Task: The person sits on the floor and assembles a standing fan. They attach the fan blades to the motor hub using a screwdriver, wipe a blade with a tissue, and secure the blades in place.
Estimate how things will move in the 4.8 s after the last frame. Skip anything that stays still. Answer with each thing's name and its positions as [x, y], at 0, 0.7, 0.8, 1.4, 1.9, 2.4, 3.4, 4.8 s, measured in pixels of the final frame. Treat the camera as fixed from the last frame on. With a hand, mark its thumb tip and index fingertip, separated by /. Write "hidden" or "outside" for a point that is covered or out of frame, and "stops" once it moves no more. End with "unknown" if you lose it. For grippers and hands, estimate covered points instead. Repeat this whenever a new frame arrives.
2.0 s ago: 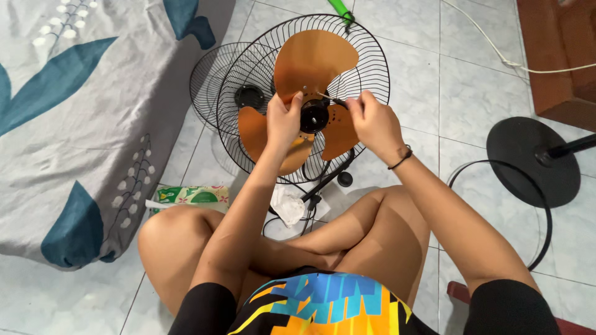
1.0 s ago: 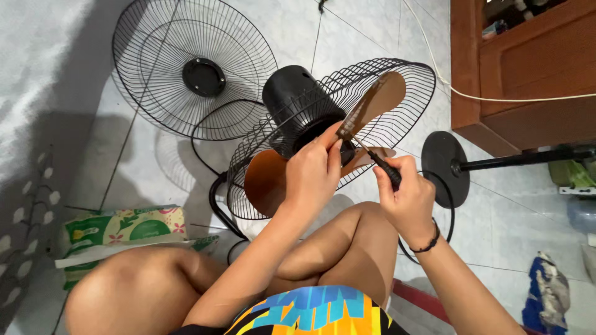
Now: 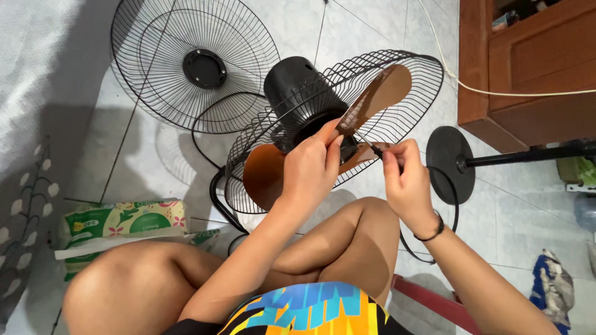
fan head with orange blades and rear grille: [341, 145] [342, 147] [342, 145] [339, 148] [341, 148] [341, 146] [340, 145] [327, 145]
left hand: [338, 140]/[342, 117] [338, 138]/[339, 119] [338, 139]/[341, 121] [331, 138]/[333, 123] [335, 139]/[332, 119] [333, 133]/[333, 123] [333, 131]/[332, 114] [310, 127]/[304, 119]
right hand: [388, 150]/[390, 151] [379, 157]/[388, 155] [373, 155]/[384, 153] [371, 156]/[382, 144] [375, 147]/[382, 149] [376, 154]/[385, 139] [376, 136]/[372, 141] [364, 152]/[365, 138]

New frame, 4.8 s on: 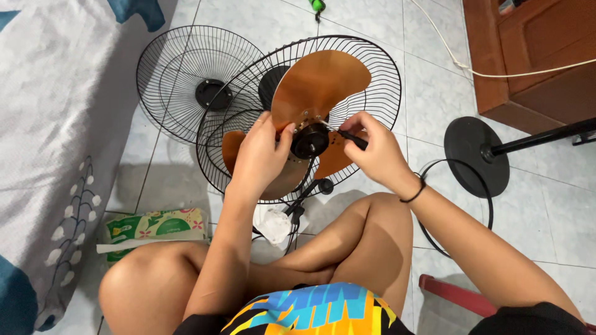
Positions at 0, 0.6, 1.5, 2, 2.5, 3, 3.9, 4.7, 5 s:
black-handled screwdriver: [346, 136] [341, 135] [340, 137] [345, 131] [342, 145] [327, 152] [324, 144] [354, 147] [355, 146]
fan head with orange blades and rear grille: [310, 140] [308, 144] [309, 145] [314, 141] [316, 142] [316, 144] [314, 142] [325, 141] [322, 139]
left hand: [291, 126]/[287, 120] [290, 128]/[277, 135] [293, 129]/[281, 136] [299, 133]/[286, 131] [299, 128]/[288, 131] [301, 130]/[291, 136] [297, 130]/[291, 132] [320, 144]/[327, 126] [323, 144]/[327, 127]
right hand: [345, 140]/[343, 128] [340, 138]/[340, 133] [341, 141]/[342, 136] [341, 134]/[344, 129] [339, 149]/[343, 139] [327, 157]/[330, 148] [326, 142]/[328, 145] [357, 155]/[359, 151] [359, 147]/[362, 144]

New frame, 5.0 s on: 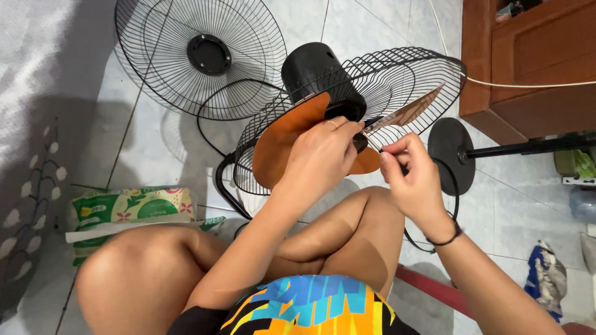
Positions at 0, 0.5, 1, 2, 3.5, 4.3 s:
black-handled screwdriver: [381, 151] [380, 152] [380, 153] [381, 153] [369, 146] [368, 145]
left hand: [350, 143]/[359, 125] [356, 135]/[357, 129] [356, 131]/[353, 130] [353, 130]/[352, 127] [344, 126]/[343, 125] [344, 128]/[343, 125]
right hand: [385, 152]/[389, 150] [379, 156]/[385, 152] [385, 161]/[383, 154] [383, 154]/[388, 149] [374, 156]/[378, 154] [379, 161]/[373, 149]

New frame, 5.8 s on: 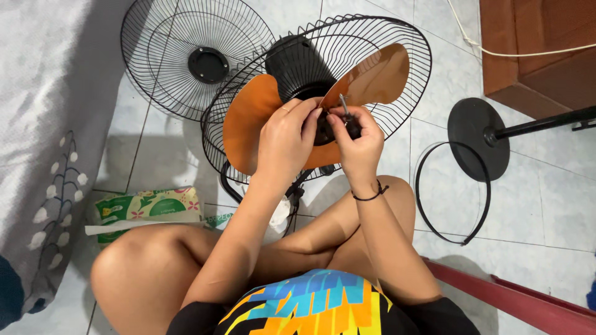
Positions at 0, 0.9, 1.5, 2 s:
black-handled screwdriver: [348, 117] [347, 114] [338, 120] [337, 119]

